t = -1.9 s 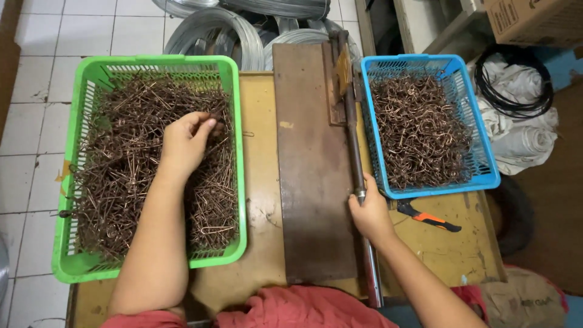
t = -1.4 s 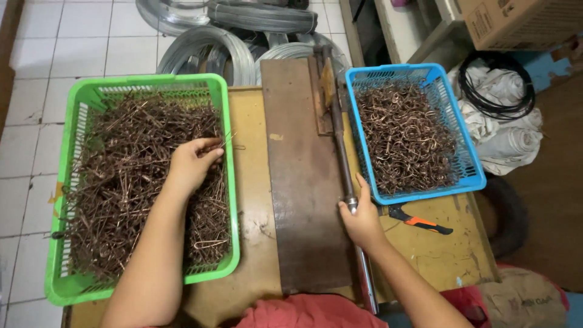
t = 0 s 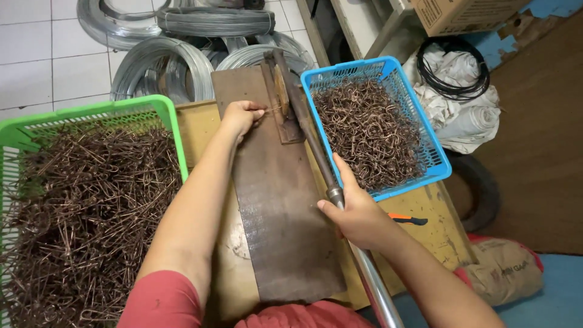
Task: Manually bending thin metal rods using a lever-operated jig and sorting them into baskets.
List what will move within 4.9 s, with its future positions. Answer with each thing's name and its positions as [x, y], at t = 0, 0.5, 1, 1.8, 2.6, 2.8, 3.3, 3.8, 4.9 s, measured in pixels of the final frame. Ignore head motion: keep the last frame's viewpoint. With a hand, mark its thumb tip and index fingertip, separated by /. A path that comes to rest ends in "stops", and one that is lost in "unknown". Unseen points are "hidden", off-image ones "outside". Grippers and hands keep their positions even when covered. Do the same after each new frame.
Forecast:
long steel jig lever: [335, 194] [339, 192] [335, 196] [325, 204] stops
thin copper wire loop: [271, 109] [280, 110] [279, 105] [281, 103] [283, 102] [283, 104] stops
left hand: [264, 112]/[264, 106] [282, 110]/[274, 104] [276, 104]/[273, 96] [278, 102]/[276, 94] [280, 102]/[277, 95] [280, 103]/[277, 97] [345, 157]/[354, 138] [351, 170]/[359, 146] [289, 112]/[284, 107]
right hand: [324, 206]/[335, 157] [328, 203]/[334, 149] [322, 203]/[333, 150] [313, 210]/[330, 170] [316, 212]/[334, 170] [318, 213]/[334, 171] [317, 211]/[348, 167] [311, 207]/[324, 172] [318, 208]/[321, 171]

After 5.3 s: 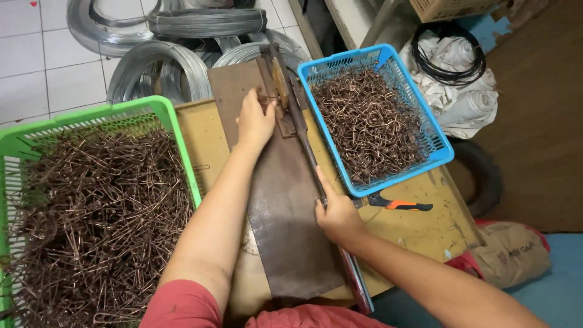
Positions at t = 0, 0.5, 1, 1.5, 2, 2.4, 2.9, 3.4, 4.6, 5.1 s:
long steel jig lever: [325, 199] [329, 203] [352, 157] [333, 204] [326, 204] [324, 201] [324, 202] [324, 202] [327, 204] [340, 175]
thin copper wire loop: [275, 100] [276, 102] [276, 112] [287, 144] [308, 142] hidden hidden hidden hidden hidden
thin copper wire loop: hidden hidden hidden hidden hidden hidden hidden [181, 203] [239, 156] [256, 101]
left hand: [273, 104]/[258, 88] [272, 103]/[272, 101] [274, 113]/[275, 109] [295, 141]/[295, 140] [310, 152]/[314, 138] [380, 151]/[373, 113] [167, 211]/[155, 183] [176, 216]/[172, 207] [250, 160]/[250, 153] [245, 94]/[242, 98]
right hand: [318, 203]/[317, 166] [312, 209]/[329, 164] [337, 169]/[352, 117] [319, 209]/[334, 168] [314, 205]/[320, 179] [315, 203]/[321, 175] [316, 205]/[320, 182] [314, 205]/[317, 182] [313, 211]/[324, 173] [324, 185]/[332, 135]

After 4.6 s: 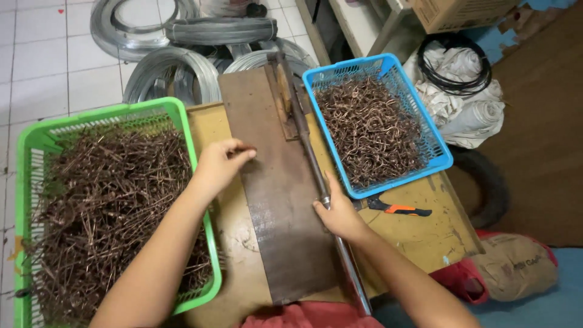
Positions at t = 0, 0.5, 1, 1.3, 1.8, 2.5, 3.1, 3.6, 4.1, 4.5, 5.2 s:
long steel jig lever: [326, 200] [338, 170] [336, 176] [337, 187] [331, 190] [329, 198] [330, 198] [327, 193] [327, 195] [328, 198] [330, 198]
thin copper wire loop: [244, 151] [263, 103] [279, 104] [284, 103] stops
left hand: [255, 155]/[255, 149] [253, 96]/[250, 99] [273, 101]/[272, 106] [282, 100]/[280, 104] [286, 100]/[284, 103] [354, 161]/[362, 140] [358, 163]/[364, 131] [356, 159]/[361, 124] [361, 160]/[360, 124] [275, 107]/[261, 98] [268, 114]/[254, 99]
right hand: [313, 206]/[324, 171] [322, 179]/[332, 133] [327, 183]/[334, 141] [325, 192]/[334, 154] [311, 194]/[321, 153] [316, 202]/[345, 156] [319, 200]/[335, 162] [319, 197]/[335, 160] [322, 197]/[338, 158] [320, 201]/[339, 158] [316, 202]/[317, 194]

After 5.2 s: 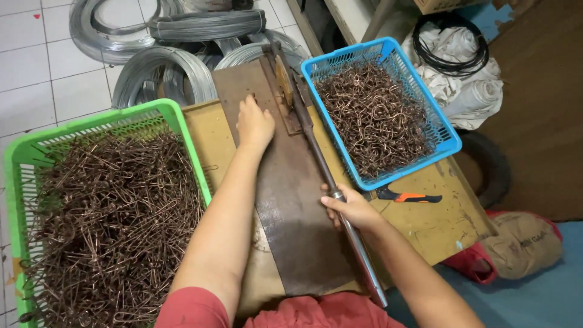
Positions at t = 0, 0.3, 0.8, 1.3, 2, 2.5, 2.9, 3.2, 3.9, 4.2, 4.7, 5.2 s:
long steel jig lever: [336, 194] [335, 195] [347, 157] [356, 142] [341, 193] [331, 197] [331, 196] [331, 194] [332, 194] [333, 196] [333, 196] [343, 184]
thin copper wire loop: [282, 103] [277, 98] [281, 105] [290, 118] [269, 94] [355, 110] hidden hidden hidden hidden hidden hidden
thin copper wire loop: hidden hidden hidden hidden hidden hidden hidden hidden hidden [193, 201] [197, 178] [261, 138]
left hand: [265, 111]/[249, 96] [275, 100]/[272, 82] [278, 104]/[279, 102] [281, 105]/[283, 108] [271, 101]/[269, 92] [346, 118]/[351, 106] [361, 122]/[342, 100] [225, 178]/[213, 141] [190, 211]/[185, 207] [195, 211]/[194, 203] [186, 183]/[199, 178] [266, 140]/[263, 135]
right hand: [322, 199]/[322, 191] [323, 202]/[325, 208] [352, 144]/[338, 151] [358, 139]/[341, 127] [326, 200]/[334, 199] [324, 200]/[330, 167] [322, 201]/[326, 169] [323, 201]/[328, 168] [323, 200]/[329, 166] [322, 201]/[327, 167] [323, 201]/[330, 167] [332, 196]/[333, 158]

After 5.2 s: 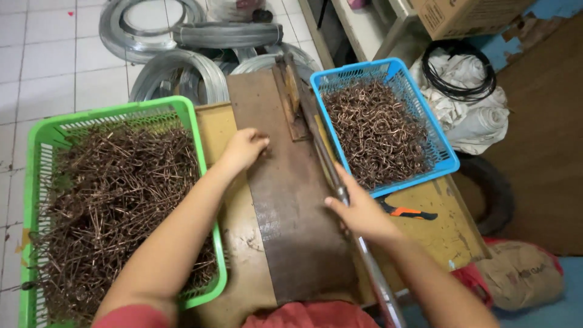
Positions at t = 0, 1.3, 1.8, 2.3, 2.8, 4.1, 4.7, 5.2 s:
long steel jig lever: [342, 192] [346, 184] [341, 189] [338, 191] [338, 195] [333, 194] [337, 197] [358, 143]
thin copper wire loop: [267, 142] [291, 106] [294, 106] [295, 105] [297, 106] [297, 106] [294, 102] [294, 109]
left hand: [271, 144]/[269, 140] [287, 105]/[285, 105] [290, 105]/[289, 104] [293, 103]/[292, 102] [358, 161]/[371, 138] [365, 156]/[363, 130] [294, 103]/[291, 97] [292, 108]/[292, 110]
right hand: [329, 203]/[334, 166] [332, 197]/[337, 157] [328, 194]/[333, 158] [327, 194]/[331, 162] [323, 201]/[342, 158] [329, 197]/[338, 160] [325, 199]/[331, 187] [366, 132]/[352, 157]

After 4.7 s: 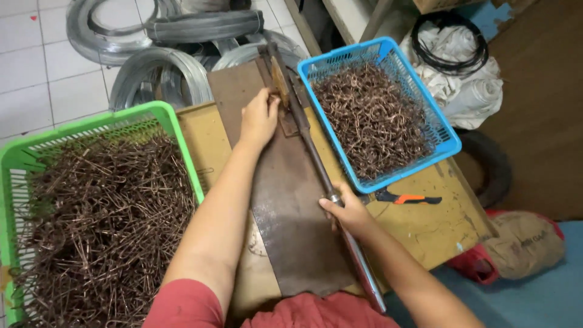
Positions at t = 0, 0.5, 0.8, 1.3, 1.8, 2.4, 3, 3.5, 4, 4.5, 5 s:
long steel jig lever: [334, 197] [352, 146] [354, 111] [347, 193] [331, 202] stops
thin copper wire loop: [278, 98] [279, 106] [285, 112] [284, 112] [283, 117] [397, 86] hidden hidden hidden hidden hidden
left hand: [278, 99]/[274, 93] [276, 104]/[277, 106] [280, 112]/[278, 120] [282, 104]/[278, 112] [289, 102]/[286, 108] [399, 94]/[401, 85] [243, 187]/[209, 159] [186, 197]/[186, 191] [171, 180]/[166, 177] [156, 196]/[151, 173] [182, 183]/[176, 168]
right hand: [322, 201]/[327, 186] [360, 134]/[347, 162] [368, 105]/[343, 133] [336, 203]/[340, 203] [325, 206]/[322, 170] [321, 206]/[319, 177] [320, 208]/[320, 171] [320, 212]/[318, 173] stops

